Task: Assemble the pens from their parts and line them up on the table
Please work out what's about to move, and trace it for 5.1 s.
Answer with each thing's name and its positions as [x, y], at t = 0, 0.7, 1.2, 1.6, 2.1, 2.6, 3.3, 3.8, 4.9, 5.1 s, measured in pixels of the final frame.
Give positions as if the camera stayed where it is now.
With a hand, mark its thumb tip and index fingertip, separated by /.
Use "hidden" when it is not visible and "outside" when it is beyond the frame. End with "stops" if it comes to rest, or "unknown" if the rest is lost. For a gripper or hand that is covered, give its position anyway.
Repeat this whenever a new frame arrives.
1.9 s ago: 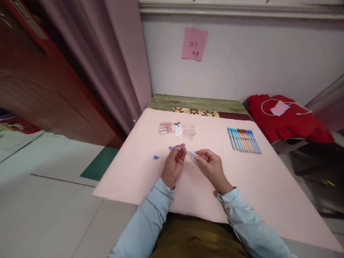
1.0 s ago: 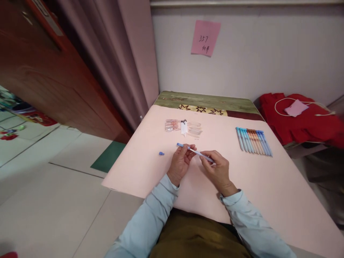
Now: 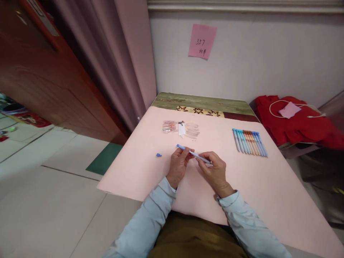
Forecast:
blue pen upper barrel: [182, 148] [185, 148] [183, 146] [178, 147] [180, 146] [187, 145] [178, 143] [176, 143] [185, 146] [186, 147]
pale blue pen lower barrel with refill: [203, 159] [203, 159] [201, 157] [206, 156] [200, 147] stops
left hand: [189, 149]/[190, 150] [192, 151]/[194, 151] [191, 149]/[191, 148] [182, 145]/[182, 147] [183, 146]/[184, 148] [191, 148]/[191, 148] [177, 144]/[178, 140] [175, 145]/[176, 141] [187, 146]/[186, 144] [187, 147]/[187, 145]
right hand: [200, 158]/[200, 158] [199, 157]/[199, 158] [197, 156]/[196, 157] [203, 156]/[203, 156] [202, 147]/[198, 147] [193, 148]/[191, 149] [202, 147]/[201, 148] [189, 153]/[188, 153] [192, 153]/[191, 153] [191, 153]/[192, 154]

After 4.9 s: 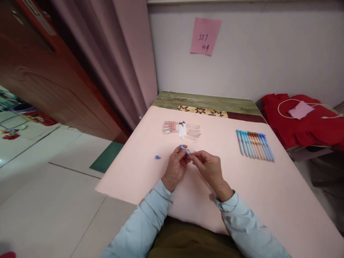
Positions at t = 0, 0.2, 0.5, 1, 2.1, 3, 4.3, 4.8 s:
blue pen upper barrel: [185, 149] [185, 150] [188, 152] [181, 149] [178, 147] [184, 149] [186, 152] [185, 150]
left hand: [186, 150]/[186, 147] [187, 150]/[187, 148] [189, 152]/[191, 153] [180, 149]/[180, 147] [178, 149]/[180, 147] [180, 150]/[183, 148] [185, 148]/[187, 154] [188, 149]/[188, 150]
right hand: [191, 157]/[191, 157] [191, 157]/[191, 158] [191, 156]/[195, 156] [208, 150]/[209, 151] [199, 159]/[198, 160] [204, 147]/[204, 149] [191, 156]/[192, 158] [201, 149]/[200, 151]

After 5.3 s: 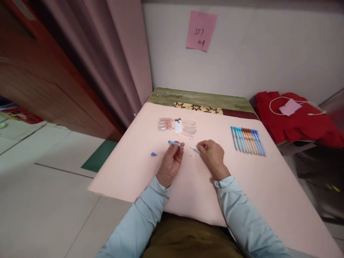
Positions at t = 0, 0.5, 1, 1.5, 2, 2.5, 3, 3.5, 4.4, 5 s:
pale blue pen lower barrel with refill: [196, 150] [197, 150] [201, 141] [192, 147] [192, 150] [190, 151] [190, 150] [188, 150] [185, 150] [189, 153]
right hand: [199, 145]/[199, 146] [202, 154]/[204, 155] [203, 146]/[203, 144] [196, 152]/[194, 150] [194, 154]/[194, 150] [191, 152]/[191, 152] [192, 151]/[191, 150] [191, 151]/[190, 151] [190, 151]/[191, 156] [186, 154]/[189, 153]

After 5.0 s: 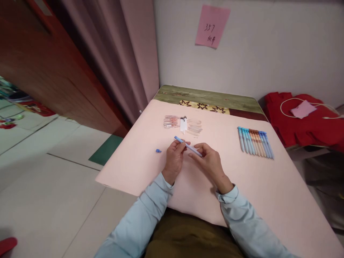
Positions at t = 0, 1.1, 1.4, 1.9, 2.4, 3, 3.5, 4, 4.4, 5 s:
blue pen upper barrel: [180, 140] [191, 149] [192, 149] [221, 128] [211, 138] [203, 142] [203, 145] [218, 148] [288, 133] [267, 139]
pale blue pen lower barrel with refill: [195, 150] hidden hidden [215, 144] [216, 149] [212, 152] [213, 155] [221, 157] [290, 149] [269, 150]
small blue pen cap: [158, 150] [158, 150] [158, 150] [159, 152] [176, 141] [198, 134] [201, 139] [215, 142] [286, 125] [266, 130]
left hand: [185, 143]/[184, 142] [194, 152]/[193, 148] [195, 152]/[194, 149] [160, 152]/[162, 148] [177, 141]/[173, 140] [198, 133]/[197, 132] [202, 138]/[204, 137] [221, 142]/[215, 132] [179, 146]/[174, 142] [173, 150]/[168, 146]
right hand: [191, 152]/[194, 152] [195, 152]/[193, 149] [195, 153]/[193, 150] [217, 139]/[215, 135] [217, 151]/[213, 147] [214, 156]/[209, 151] [216, 158]/[210, 153] [222, 159]/[220, 158] [287, 143]/[285, 144] [272, 142]/[270, 144]

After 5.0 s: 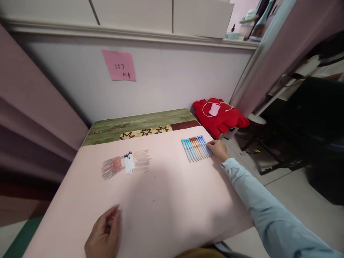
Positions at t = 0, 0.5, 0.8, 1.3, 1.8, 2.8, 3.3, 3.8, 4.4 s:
left hand: [120, 214]/[116, 209] [120, 215]/[117, 209] [120, 216]/[119, 211] [118, 222]/[120, 216] [116, 225]/[119, 219] [116, 224]/[120, 220] stops
right hand: [208, 145]/[208, 146] [213, 143]/[212, 144] [188, 168]/[187, 168] [158, 201]/[158, 202] [157, 179]/[157, 179] [147, 172]/[147, 173] [144, 139]/[147, 136] stops

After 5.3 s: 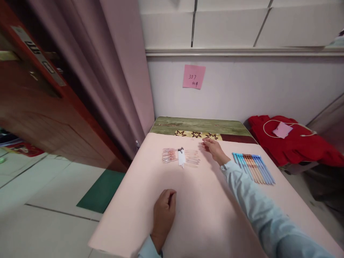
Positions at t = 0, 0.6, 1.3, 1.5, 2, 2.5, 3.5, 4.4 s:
left hand: [175, 194]/[177, 196] [177, 192]/[179, 192] [186, 172]/[187, 169] [186, 174]/[188, 170] [156, 165]/[155, 163] [164, 165]/[164, 164] [169, 165]/[170, 161] [170, 166]/[169, 165]
right hand: [204, 141]/[203, 141] [210, 165]/[206, 164] [208, 165]/[205, 163] [208, 165]/[205, 164] [208, 166]/[205, 165] [206, 165]/[204, 165] [206, 164]/[204, 165] [199, 168]/[197, 168]

